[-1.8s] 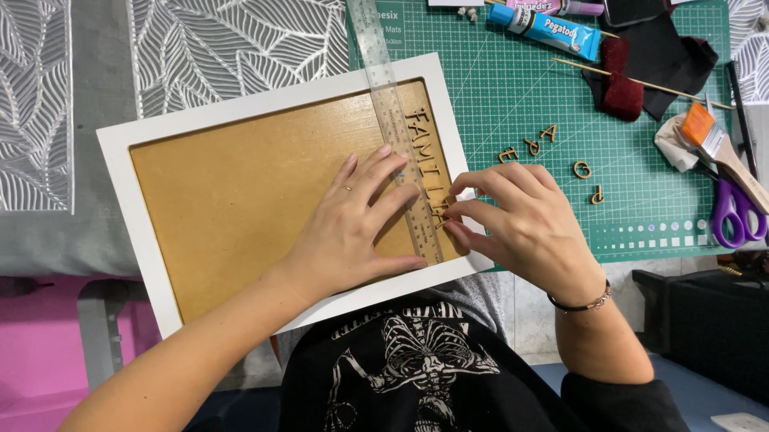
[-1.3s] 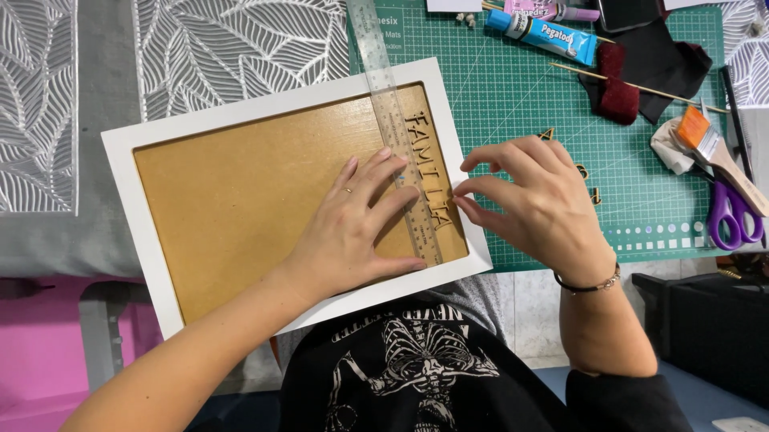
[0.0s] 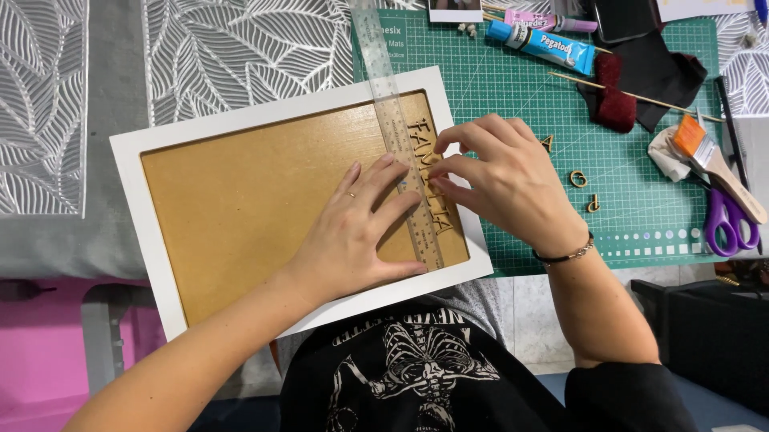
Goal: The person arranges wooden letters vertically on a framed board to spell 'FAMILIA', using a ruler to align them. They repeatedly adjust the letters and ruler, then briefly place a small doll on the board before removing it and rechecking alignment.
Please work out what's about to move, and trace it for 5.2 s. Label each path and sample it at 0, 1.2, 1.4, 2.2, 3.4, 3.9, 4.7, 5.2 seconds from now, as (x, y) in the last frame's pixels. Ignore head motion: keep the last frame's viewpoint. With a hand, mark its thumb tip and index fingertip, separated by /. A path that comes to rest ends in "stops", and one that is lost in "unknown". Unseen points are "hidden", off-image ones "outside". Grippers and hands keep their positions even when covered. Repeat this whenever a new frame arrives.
right hand: (431, 177)/(440, 173) (444, 142)/(454, 134) (438, 137)/(449, 128) (428, 163)/(434, 153) (434, 153)/(440, 142) (424, 144)/(438, 136) (429, 149)/(442, 147) (438, 146)/(449, 135)

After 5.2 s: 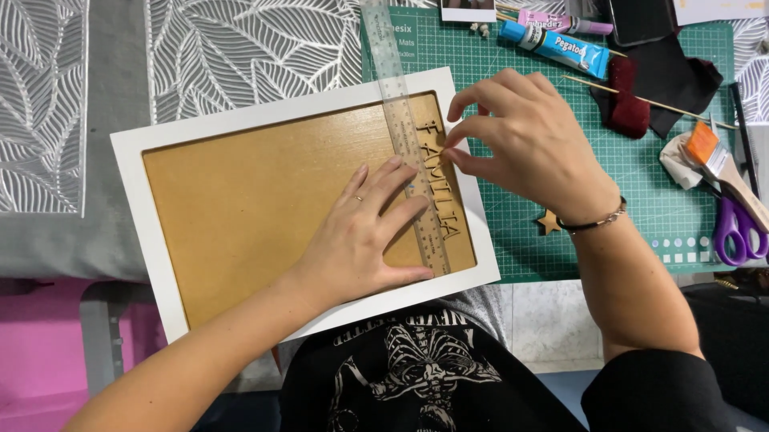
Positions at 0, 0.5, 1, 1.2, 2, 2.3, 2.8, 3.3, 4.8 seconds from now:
clear plastic ruler: (402, 133) (404, 131) (405, 133) (403, 132) (393, 135) (380, 113) (439, 276) (435, 270) (432, 252)
left hand: (433, 275)/(428, 200) (431, 275)/(426, 208) (431, 277)/(428, 205) (429, 282)/(428, 204) (402, 187)/(399, 179) (388, 144)/(384, 139) (433, 233)/(439, 235) (404, 229)/(389, 164) (419, 220)/(401, 136)
right hand: (447, 150)/(458, 140) (500, 198)/(511, 193) (498, 259)/(503, 255) (512, 264)/(514, 256) (551, 292)/(553, 285) (558, 288)/(558, 286) (506, 390)/(466, 329) (457, 359)/(436, 348) (453, 342)/(428, 326)

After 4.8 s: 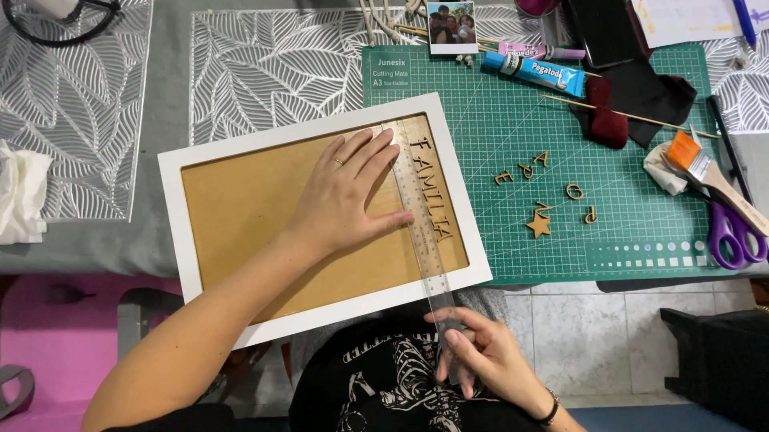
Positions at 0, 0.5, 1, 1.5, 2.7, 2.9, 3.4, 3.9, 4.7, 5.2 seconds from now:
right hand: (448, 334)/(426, 321) (448, 334)/(425, 320) (454, 340)/(430, 315) (504, 193)/(505, 185) (424, 146)/(425, 138) (420, 145)/(424, 138) (422, 148)/(425, 141) (434, 140)/(432, 133) (423, 149)/(427, 139) (420, 146)/(424, 140)

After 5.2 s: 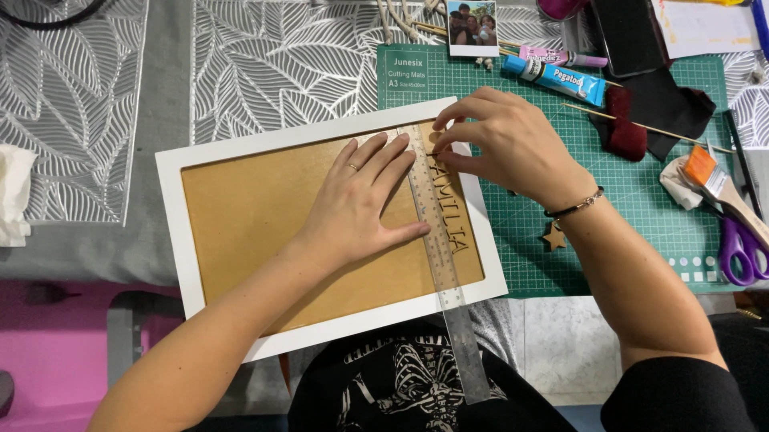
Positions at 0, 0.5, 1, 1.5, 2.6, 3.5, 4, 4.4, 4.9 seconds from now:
right hand: (437, 154)/(442, 148) (445, 154)/(445, 144) (446, 174)/(454, 167) (444, 174)/(449, 168) (449, 197)/(455, 186) (444, 191)/(451, 185) (445, 188)/(452, 184) (451, 212)/(457, 202) (447, 208)/(457, 201)

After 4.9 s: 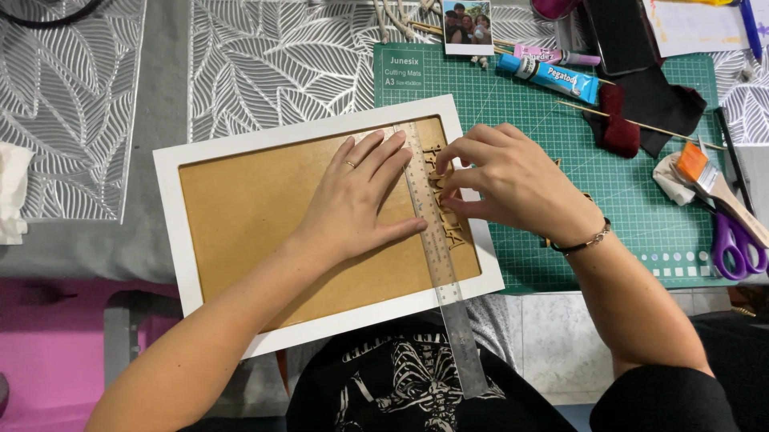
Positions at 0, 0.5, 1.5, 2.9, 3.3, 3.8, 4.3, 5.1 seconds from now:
clear plastic ruler: (439, 260) (441, 260) (442, 262) (442, 261) (440, 260) (441, 259) (444, 262) (434, 290)
left hand: (426, 224)/(410, 154) (426, 224)/(410, 155) (427, 224)/(409, 154) (425, 224)/(410, 153) (426, 224)/(409, 152) (426, 224)/(410, 152) (429, 227)/(412, 150) (409, 220)/(395, 161)
right hand: (442, 204)/(452, 197) (466, 208)/(473, 203) (452, 220)/(459, 213) (457, 215)/(465, 213) (449, 233)/(456, 223) (449, 228)/(460, 224) (492, 282)/(512, 267) (459, 398)/(478, 403)

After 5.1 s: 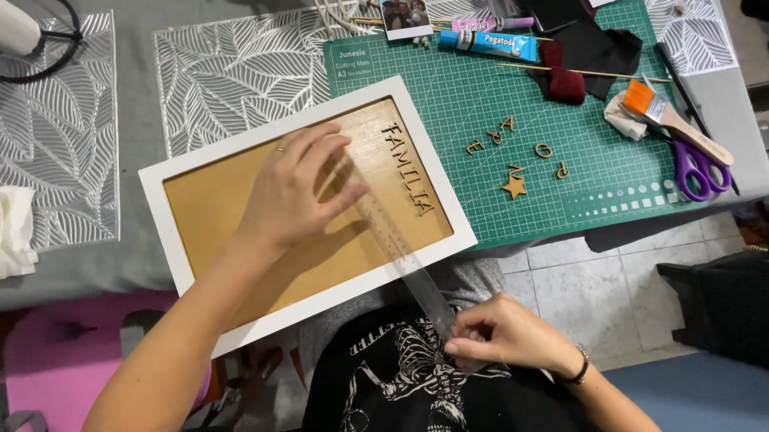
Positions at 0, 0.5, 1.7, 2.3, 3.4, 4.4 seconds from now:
clear plastic ruler: (394, 246) (675, 113) (599, 43) stops
white-framed wooden board: (308, 214) (305, 213) (303, 220) (307, 219) (342, 203) (372, 201)
left hand: (366, 190)/(349, 142) (265, 157)/(245, 118) (259, 149)/(249, 134) (251, 154)/(238, 142) (207, 248)/(231, 232) (249, 236)/(268, 226)
right hand: (444, 350)/(464, 354) (645, 242)/(653, 212) (368, 294)/(356, 303) (373, 283)/(361, 299) (425, 162)/(428, 184) (440, 137)/(465, 162)

